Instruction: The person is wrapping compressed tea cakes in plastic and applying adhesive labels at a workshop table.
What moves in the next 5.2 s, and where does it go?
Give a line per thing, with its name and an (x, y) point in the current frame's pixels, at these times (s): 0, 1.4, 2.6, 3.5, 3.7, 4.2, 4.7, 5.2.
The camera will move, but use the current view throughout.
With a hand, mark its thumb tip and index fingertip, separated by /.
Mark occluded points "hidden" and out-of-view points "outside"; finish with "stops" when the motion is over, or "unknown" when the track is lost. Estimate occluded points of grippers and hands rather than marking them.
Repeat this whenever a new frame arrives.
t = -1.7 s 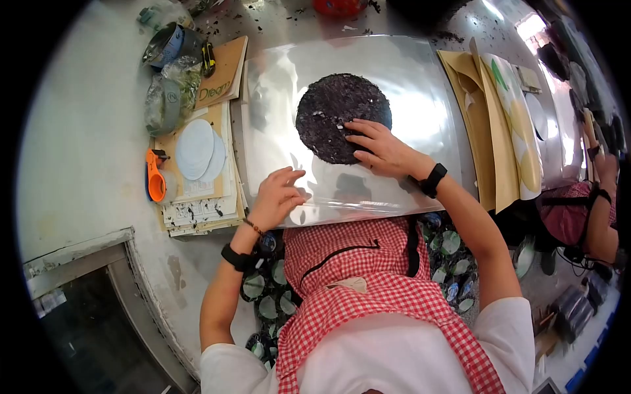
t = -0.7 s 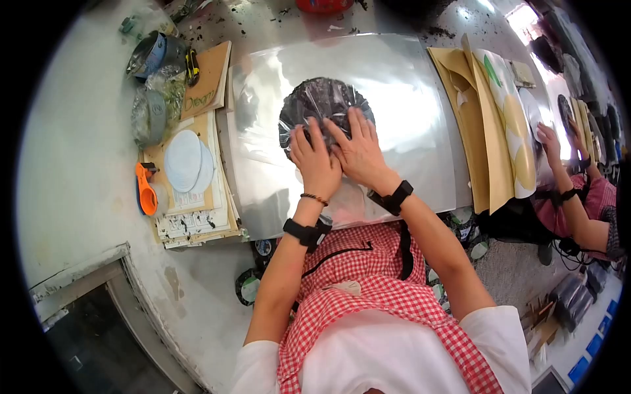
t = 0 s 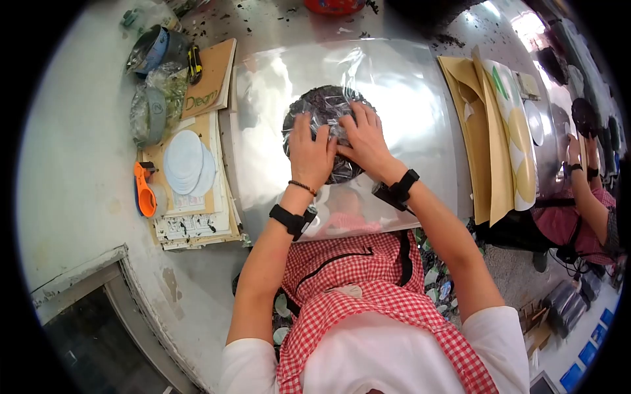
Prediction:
clear plastic wrapping sheet: (332, 126) (332, 133) (338, 140) (341, 139) (338, 138) (330, 141) (332, 140) (335, 140)
round green adhesive label: hidden hidden (511, 88) (504, 82) (539, 87) (340, 128) (333, 129) (333, 133)
left hand: (330, 132)/(321, 122) (342, 130)/(326, 98) (343, 135)/(342, 110) (345, 136)/(344, 111) (344, 136)/(342, 108) (342, 141)/(334, 117) (349, 145)/(337, 117) (317, 156)/(299, 123)
right hand: (343, 132)/(346, 110) (337, 135)/(333, 101) (498, 87)/(498, 86) (500, 80)/(504, 84) (554, 86)/(553, 92) (367, 153)/(346, 134) (333, 139)/(329, 108) (324, 128)/(318, 100)

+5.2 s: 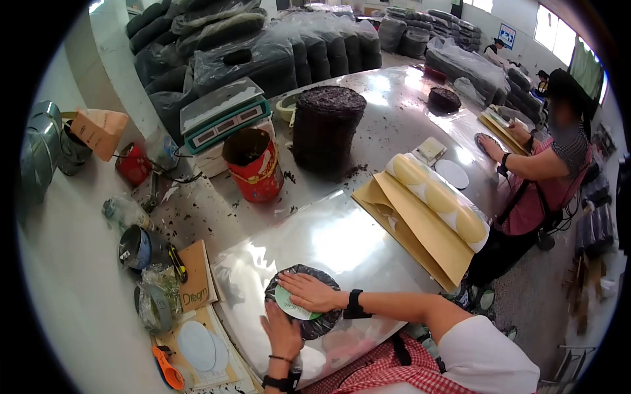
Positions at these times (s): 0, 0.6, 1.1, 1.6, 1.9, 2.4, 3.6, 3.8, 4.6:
dark round tea cake: (304, 301) (302, 301) (270, 324) hidden hidden hidden hidden hidden hidden
dark round tea cake: (330, 100) (330, 100) (330, 100) (330, 100) (330, 100) (325, 98) (343, 234) (304, 296) (305, 296)
clear plastic wrapping sheet: (304, 301) (302, 301) (270, 324) hidden hidden hidden hidden hidden hidden
round green adhesive label: (300, 297) (301, 293) (269, 322) hidden hidden hidden hidden hidden hidden
white round paper insert: hidden hidden hidden (210, 342) (201, 337) (199, 337) (307, 305) hidden hidden
left hand: (297, 317)/(274, 299) (296, 311)/(272, 296) (256, 341)/(234, 333) outside (200, 330)/(197, 329) (204, 343)/(200, 343) (315, 324)/(300, 306) (313, 357)/(304, 339) (296, 316)/(286, 312)
right hand: (292, 297)/(280, 278) (290, 317)/(274, 298) (338, 321)/(327, 314) (348, 329)/(352, 322) (327, 132)/(332, 136) (325, 108)/(328, 104) (367, 266)/(360, 254) (333, 317)/(313, 313) (335, 314)/(336, 309)

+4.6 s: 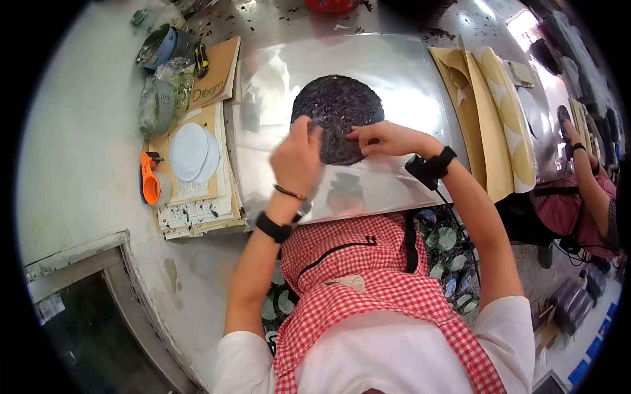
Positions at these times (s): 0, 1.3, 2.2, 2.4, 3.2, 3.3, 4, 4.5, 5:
dark round tea cake: (337, 119) (331, 117) (333, 116) (333, 117) (364, 112) (341, 124) (333, 120) (334, 123) (335, 126)
clear plastic wrapping sheet: (340, 123) (335, 118) (333, 126) (335, 130) (345, 122) (320, 131) (309, 121) (307, 124) (306, 127)
round green adhesive label: hidden hidden hidden hidden hidden hidden (535, 171) (531, 160) (531, 157)
curled yellow backing sheet of green labels: (508, 118) (508, 118) (508, 118) (508, 118) (508, 118) (508, 118) (520, 123) (511, 116) (510, 115)
left hand: (320, 130)/(309, 121) (337, 115)/(326, 103) (333, 101)/(314, 81) (336, 111)/(328, 82) (360, 111)/(366, 95) (353, 114)/(358, 98) (342, 110)/(347, 95) unknown
right hand: (365, 151)/(366, 147) (340, 119)/(347, 97) (336, 121)/(328, 86) (331, 109)/(336, 72) (389, 134)/(392, 100) (490, 106)/(494, 89) (501, 158)/(505, 148) (516, 162)/(519, 164) (514, 161)/(518, 162)

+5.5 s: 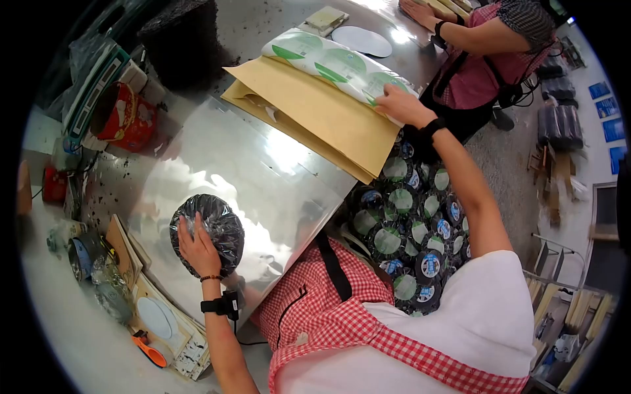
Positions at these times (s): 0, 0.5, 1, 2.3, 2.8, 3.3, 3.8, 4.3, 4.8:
dark round tea cake: (207, 236) (207, 235) (206, 236) (202, 244) (205, 243) (193, 301) hidden hidden hidden
clear plastic wrapping sheet: (207, 236) (207, 235) (206, 236) (202, 244) (205, 243) (193, 301) hidden hidden hidden
round green adhesive label: (385, 88) (387, 83) (423, 59) (183, 251) (183, 245) (186, 313) hidden hidden hidden
curled yellow backing sheet of green labels: (338, 69) (339, 68) (354, 58) (324, 81) stops
left hand: (200, 227)/(196, 211) (201, 226)/(197, 210) (203, 229)/(196, 212) (208, 245)/(187, 226) (199, 252)/(177, 245) (192, 327)/(178, 324) (183, 344)/(184, 345) (159, 315)/(159, 317) (155, 319)/(159, 320)
right hand: (381, 103)/(384, 99) (381, 102)/(387, 96) (444, 51)/(446, 50) (185, 239)/(177, 222) (196, 256)/(178, 243) (233, 253)/(210, 236) (247, 252)/(221, 231) (161, 16)/(165, 12) (169, 19)/(171, 19)

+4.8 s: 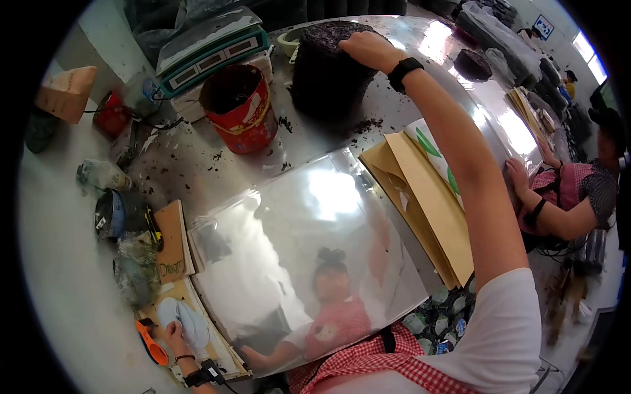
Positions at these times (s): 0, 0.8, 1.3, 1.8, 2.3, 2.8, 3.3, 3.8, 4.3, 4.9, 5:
dark round tea cake: (337, 37) (446, 32) (294, 248) (288, 275) (287, 275) (290, 281) (287, 290) (287, 285) stops
clear plastic wrapping sheet: (304, 258) (304, 258) (304, 258) (304, 258) (297, 259) (300, 254) (295, 249) (293, 250) (292, 251) (293, 255) (294, 256)
white round paper insert: (175, 319) (158, 317) (285, 281) hidden hidden hidden hidden hidden hidden hidden hidden
left hand: (175, 318)/(178, 320) (154, 330)/(154, 322) (300, 305)/(288, 284) (291, 355)/(280, 349) (290, 357)/(283, 355) (272, 325)/(268, 327) (303, 293)/(275, 284) (296, 287)/(282, 279) (289, 283)/(274, 275) (291, 285)/(270, 271) (292, 285)/(275, 274)
right hand: (350, 47)/(351, 46) (484, 44)/(483, 51) (331, 283)/(319, 270) (316, 308)/(298, 295) (315, 308)/(298, 293) (314, 308)/(307, 295) (312, 314)/(315, 301) (296, 285)/(291, 274) (301, 279)/(294, 265) (298, 284)/(279, 266) (298, 286)/(280, 268)

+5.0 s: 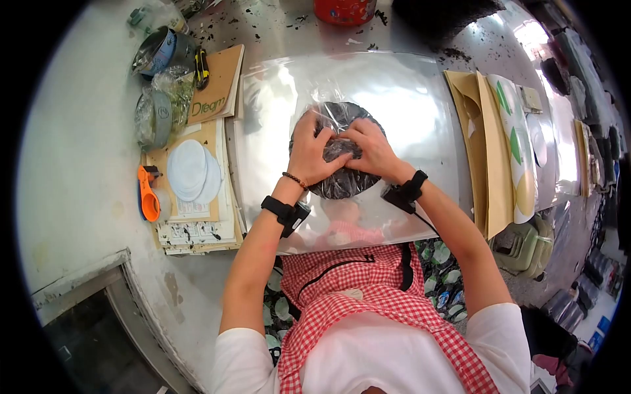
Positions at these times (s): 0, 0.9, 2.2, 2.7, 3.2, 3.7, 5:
clear plastic wrapping sheet: (336, 143) (334, 150) (330, 153) (333, 148) (333, 150) (332, 152) (340, 156)
round green adhesive label: hidden hidden (513, 128) (516, 131) (521, 138) (588, 190) (333, 153)
curled yellow backing sheet of green labels: (515, 146) (515, 146) (513, 142) (515, 139) (513, 133) (515, 145) (515, 145)
left hand: (346, 151)/(333, 133) (343, 135)/(341, 117) (342, 149)/(345, 128) (345, 143)/(349, 123) unknown
right hand: (347, 159)/(338, 131) (342, 150)/(337, 122) (512, 144)/(518, 146) (520, 141)/(519, 141) (517, 142)/(517, 143) (587, 191)/(585, 184) (317, 159)/(313, 134)

